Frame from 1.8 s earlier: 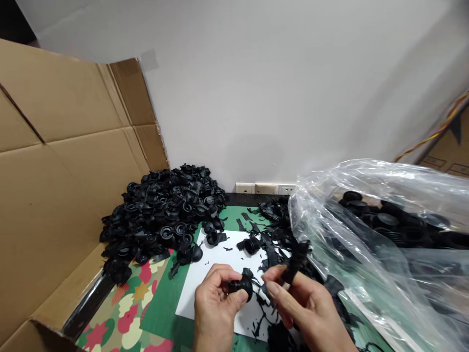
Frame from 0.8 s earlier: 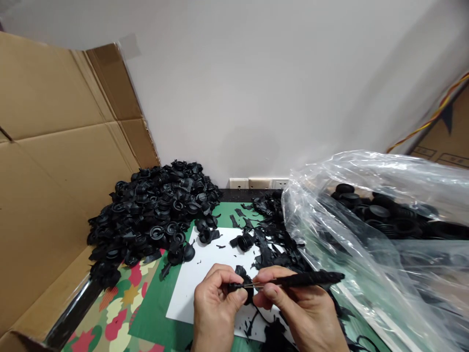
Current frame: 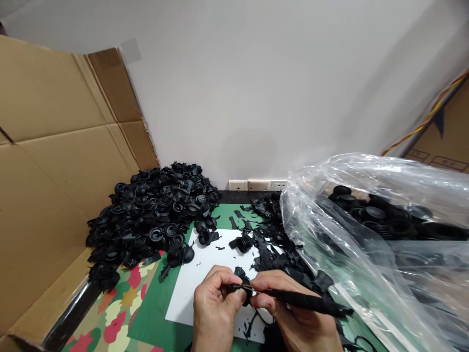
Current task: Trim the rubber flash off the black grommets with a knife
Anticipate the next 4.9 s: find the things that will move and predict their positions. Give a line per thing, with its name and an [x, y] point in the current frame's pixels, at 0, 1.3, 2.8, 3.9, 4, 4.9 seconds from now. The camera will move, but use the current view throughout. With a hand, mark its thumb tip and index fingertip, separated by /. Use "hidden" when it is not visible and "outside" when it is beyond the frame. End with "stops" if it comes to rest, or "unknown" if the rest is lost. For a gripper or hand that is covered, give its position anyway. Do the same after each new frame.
black-handled craft knife: [297, 300] [296, 272] [277, 270] [286, 281] [287, 282] [262, 273]
black rubber grommet: [242, 286] [241, 288] [228, 273] [239, 287] [236, 284] [242, 286]
left hand: [242, 290]/[243, 288] [243, 290]/[239, 283] [225, 269]/[230, 255] [234, 273]/[236, 287] [231, 270]/[235, 287] [239, 266]/[238, 286]
right hand: [261, 293]/[255, 291] [268, 271]/[263, 277] [258, 277]/[247, 275] unknown

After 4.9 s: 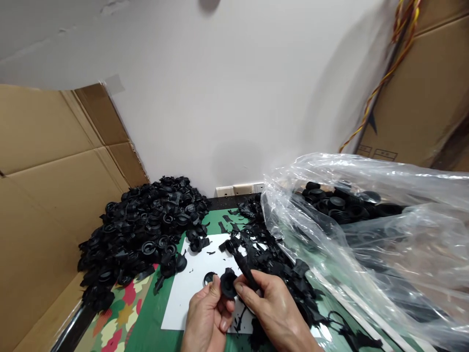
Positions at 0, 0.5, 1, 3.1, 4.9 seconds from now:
black-handled craft knife: [245, 270] [245, 270] [238, 270] [380, 262] [232, 265]
left hand: [225, 267]/[226, 286] [223, 273]/[225, 290] [225, 283]/[226, 302] [298, 331]/[310, 334] unknown
right hand: [234, 281]/[236, 296] [232, 284]/[238, 298] [236, 293]/[241, 300] [331, 263]/[322, 249] [249, 266]/[233, 265]

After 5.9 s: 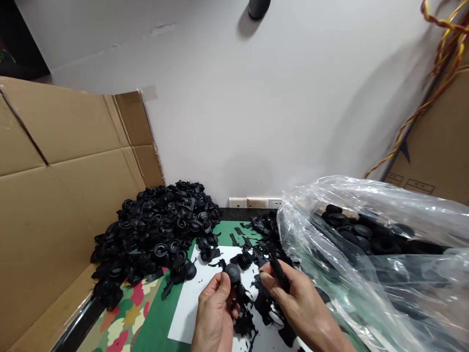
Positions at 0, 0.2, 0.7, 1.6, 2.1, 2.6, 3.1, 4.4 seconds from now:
black-handled craft knife: [279, 274] [262, 284] [260, 285] [288, 252] [268, 275] [261, 275] [275, 256] [273, 284]
black rubber grommet: [232, 275] [236, 273] [244, 282] [243, 295] [241, 295] [246, 292] [241, 301] [241, 294]
left hand: [230, 271]/[231, 282] [234, 272]/[234, 277] [249, 272]/[249, 276] [243, 285]/[244, 296] [249, 297]/[242, 303] [255, 294]/[255, 308] [252, 301]/[251, 310] [241, 306]/[241, 282]
right hand: [261, 272]/[266, 285] [249, 284]/[249, 283] [261, 284]/[257, 289] [270, 252]/[271, 260] [252, 278]/[255, 286] [249, 282]/[257, 293] [260, 257]/[266, 268] [249, 289]/[249, 292]

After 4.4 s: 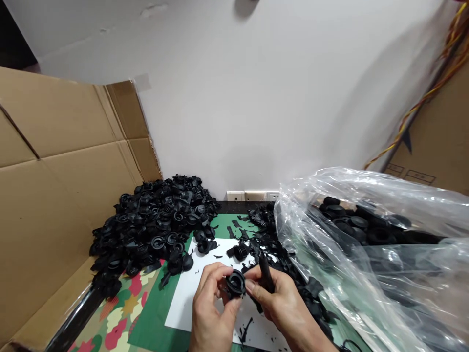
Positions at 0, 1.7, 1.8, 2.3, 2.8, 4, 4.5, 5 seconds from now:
black-handled craft knife: [266, 274] hidden [288, 261] [281, 268] [273, 273] [268, 280] [266, 287] [268, 281]
black rubber grommet: [234, 285] [225, 284] [226, 284] [232, 285] [232, 284] [239, 287] [240, 295] [236, 292]
left hand: [234, 295]/[234, 273] [229, 291]/[223, 271] [233, 295]/[224, 271] [240, 300]/[227, 273] [241, 299]/[227, 270] [245, 313]/[230, 271] [245, 311]/[245, 280] [240, 290]/[236, 282]

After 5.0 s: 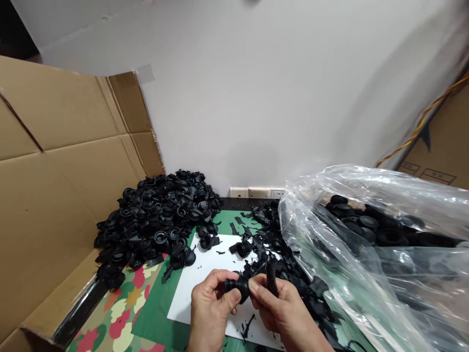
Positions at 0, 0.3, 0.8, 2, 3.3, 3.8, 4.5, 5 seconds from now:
black-handled craft knife: [272, 279] [266, 278] [261, 279] [292, 284] [297, 273] [291, 276] [289, 285] [288, 283]
black rubber grommet: [238, 288] [232, 291] [229, 292] [233, 296] [232, 297] [232, 295] [240, 300] [241, 304]
left hand: [243, 286]/[239, 278] [238, 286]/[234, 288] [233, 287]/[235, 290] [235, 291]/[242, 295] [237, 294]/[239, 293] [236, 289]/[239, 292] [245, 295]/[247, 293] [248, 297]/[249, 298]
right hand: [246, 276]/[257, 300] [244, 278]/[254, 304] [244, 275]/[251, 296] [256, 287]/[254, 288] [265, 273]/[261, 276] [260, 279]/[257, 283] [256, 288]/[252, 285] [256, 289]/[251, 292]

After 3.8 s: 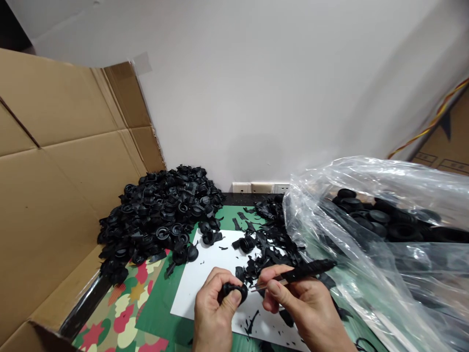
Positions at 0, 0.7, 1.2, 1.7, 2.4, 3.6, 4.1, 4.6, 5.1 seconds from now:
black-handled craft knife: [297, 274] [295, 283] [294, 280] [316, 265] [305, 281] [318, 291] [304, 274] [272, 263] [269, 258]
black rubber grommet: [234, 292] [243, 297] [244, 301] [243, 301] [247, 302] [245, 303] [240, 289] [240, 285] [243, 280]
left hand: [239, 286]/[243, 289] [248, 292]/[250, 290] [252, 294]/[253, 295] [250, 308]/[250, 291] [250, 310]/[247, 294] [249, 312]/[248, 297] [245, 302]/[240, 280] [244, 297]/[240, 275] [247, 291]/[239, 270]
right hand: [264, 276]/[261, 280] [260, 286]/[256, 282] [260, 287]/[255, 289] [280, 262]/[277, 263] [267, 287]/[263, 288] [277, 289]/[274, 287] [269, 274]/[267, 282] [246, 268]/[258, 287] [244, 269]/[253, 282]

